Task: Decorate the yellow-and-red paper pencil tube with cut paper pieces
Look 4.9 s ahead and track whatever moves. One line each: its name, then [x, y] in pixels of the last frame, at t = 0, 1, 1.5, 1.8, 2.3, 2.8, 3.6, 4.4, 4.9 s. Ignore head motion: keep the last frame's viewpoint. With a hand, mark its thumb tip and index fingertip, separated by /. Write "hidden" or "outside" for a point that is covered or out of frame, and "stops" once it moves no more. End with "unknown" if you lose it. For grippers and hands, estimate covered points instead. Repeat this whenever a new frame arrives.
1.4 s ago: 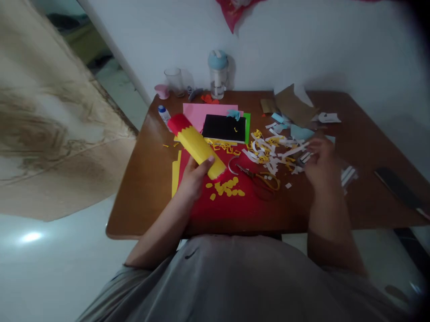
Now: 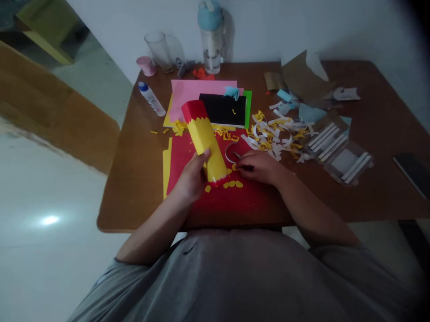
yellow-and-red paper pencil tube: [205, 141] [210, 145] [215, 148] [214, 146] [217, 148] [218, 148] [216, 147] [192, 131] [206, 141]
small yellow paper circle: hidden [241, 167] [234, 185] [232, 184] [232, 186] [231, 186] [228, 183] hidden hidden
left hand: [210, 149]/[216, 146] [217, 158]/[219, 151] [216, 162]/[228, 160] [219, 162]/[226, 157] [221, 163]/[225, 157] [221, 163]/[226, 156] [221, 162]/[222, 157] [198, 143]/[204, 139] [208, 153]/[213, 146]
right hand: [238, 170]/[236, 172] [241, 168]/[243, 163] [235, 188]/[239, 181] [233, 188]/[240, 172] [232, 191]/[244, 170] [234, 191]/[244, 170] [225, 189]/[242, 172] [238, 171]/[232, 165] [236, 170]/[238, 174]

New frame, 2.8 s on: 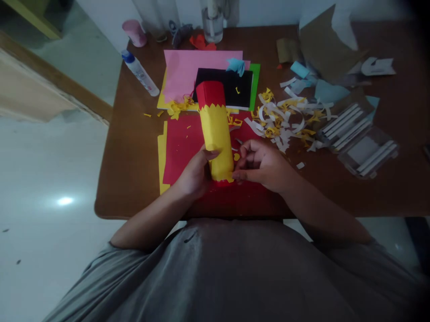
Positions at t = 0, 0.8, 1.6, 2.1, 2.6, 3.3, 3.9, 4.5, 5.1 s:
yellow-and-red paper pencil tube: [216, 133] [214, 132] [185, 112] [202, 125] [198, 127] [193, 126] [189, 127] [190, 140] [189, 143]
small yellow paper circle: hidden hidden hidden hidden [239, 156] [234, 163] [235, 162] [240, 152] [240, 152]
left hand: [219, 151]/[225, 143] [219, 150]/[221, 144] [191, 127]/[201, 122] [204, 139]/[211, 131] [210, 143]/[213, 138] [210, 142]/[206, 135] [211, 141]/[201, 131] [220, 147]/[211, 125] [215, 146]/[212, 129]
right hand: [232, 183]/[245, 159] [223, 181]/[243, 161] [239, 159]/[233, 153] [237, 159]/[239, 163] [242, 157]/[244, 150] [235, 165]/[239, 158] [234, 159]/[236, 152] [242, 147]/[250, 144] [243, 147]/[250, 148]

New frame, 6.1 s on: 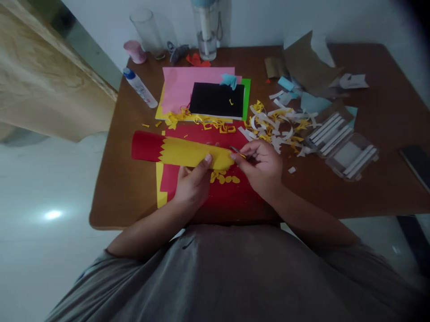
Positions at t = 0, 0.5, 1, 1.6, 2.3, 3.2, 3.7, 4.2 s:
yellow-and-red paper pencil tube: [183, 151] [196, 143] [205, 136] [205, 134] [208, 134] stops
small yellow paper circle: hidden [239, 152] [237, 160] [233, 170] [228, 174] [225, 176] [225, 177] hidden
left hand: [213, 154]/[201, 135] [206, 153]/[204, 142] [224, 174]/[210, 140] [217, 175]/[200, 131] [210, 170]/[203, 131] [210, 169]/[202, 130] [214, 173]/[203, 131] [222, 186]/[201, 130]
right hand: [231, 154]/[242, 154] [242, 153]/[246, 147] [235, 168]/[239, 156] [233, 173]/[235, 170] [234, 179]/[226, 182] stops

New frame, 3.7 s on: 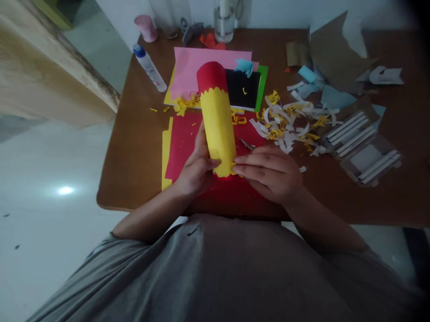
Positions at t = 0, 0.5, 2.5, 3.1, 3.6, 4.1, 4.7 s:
yellow-and-red paper pencil tube: [218, 121] [218, 120] [194, 124] [197, 118] [194, 117] stops
small yellow paper circle: hidden hidden [240, 153] [240, 159] [236, 160] [235, 162] hidden
left hand: [222, 164]/[213, 119] [229, 178]/[211, 117] [207, 134]/[205, 124] [231, 164]/[206, 129] [236, 164]/[204, 129] [235, 167]/[206, 130] [230, 158]/[201, 130]
right hand: [242, 174]/[230, 174] [240, 176]/[232, 174] [240, 153]/[242, 150] [240, 159]/[244, 158] [235, 160]/[243, 162] [233, 161]/[245, 165] [241, 148]/[249, 155]

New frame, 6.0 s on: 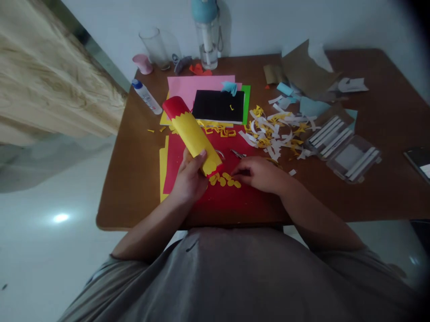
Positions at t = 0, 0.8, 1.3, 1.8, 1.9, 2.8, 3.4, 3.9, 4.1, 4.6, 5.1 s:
yellow-and-red paper pencil tube: [193, 137] [199, 132] [201, 134] [201, 128] [201, 128] [195, 126] [203, 127] [206, 127] [199, 124] [192, 122] [193, 124]
small yellow paper circle: hidden [238, 175] [233, 166] [233, 165] [233, 165] [232, 164] hidden hidden hidden hidden hidden
left hand: [208, 150]/[205, 139] [208, 148]/[205, 144] [222, 168]/[203, 137] [234, 176]/[200, 131] [234, 176]/[200, 131] [233, 183]/[192, 134] [232, 178]/[212, 138] [226, 174]/[215, 144] [217, 164]/[207, 133] [216, 160]/[207, 140] [212, 160]/[206, 139]
right hand: [235, 177]/[232, 178] [237, 177]/[234, 166] [232, 165]/[237, 154] [233, 163]/[241, 145] [233, 164]/[241, 146] [236, 164]/[240, 151] [229, 169]/[239, 152] [245, 147]/[245, 160] [233, 178]/[229, 170] [230, 176]/[231, 178] [228, 176]/[230, 181]

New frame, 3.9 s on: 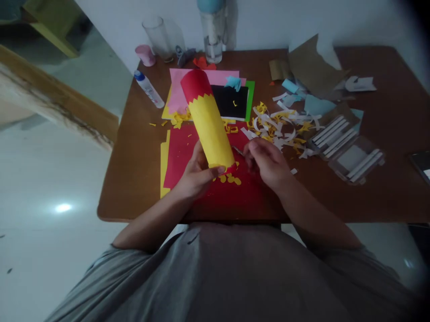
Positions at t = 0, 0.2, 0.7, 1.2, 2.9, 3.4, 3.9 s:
yellow-and-red paper pencil tube: [208, 122] [201, 118] [194, 116] [194, 118] hidden [197, 127] [197, 123]
left hand: [226, 170]/[216, 139] [218, 160]/[209, 128] [217, 156]/[208, 135] [213, 156]/[207, 134] unknown
right hand: [246, 143]/[246, 157] [233, 174]/[230, 167] [230, 172]/[231, 175] [228, 173]/[230, 177] [226, 165]/[234, 162] [222, 163]/[237, 165] [240, 145]/[244, 164]

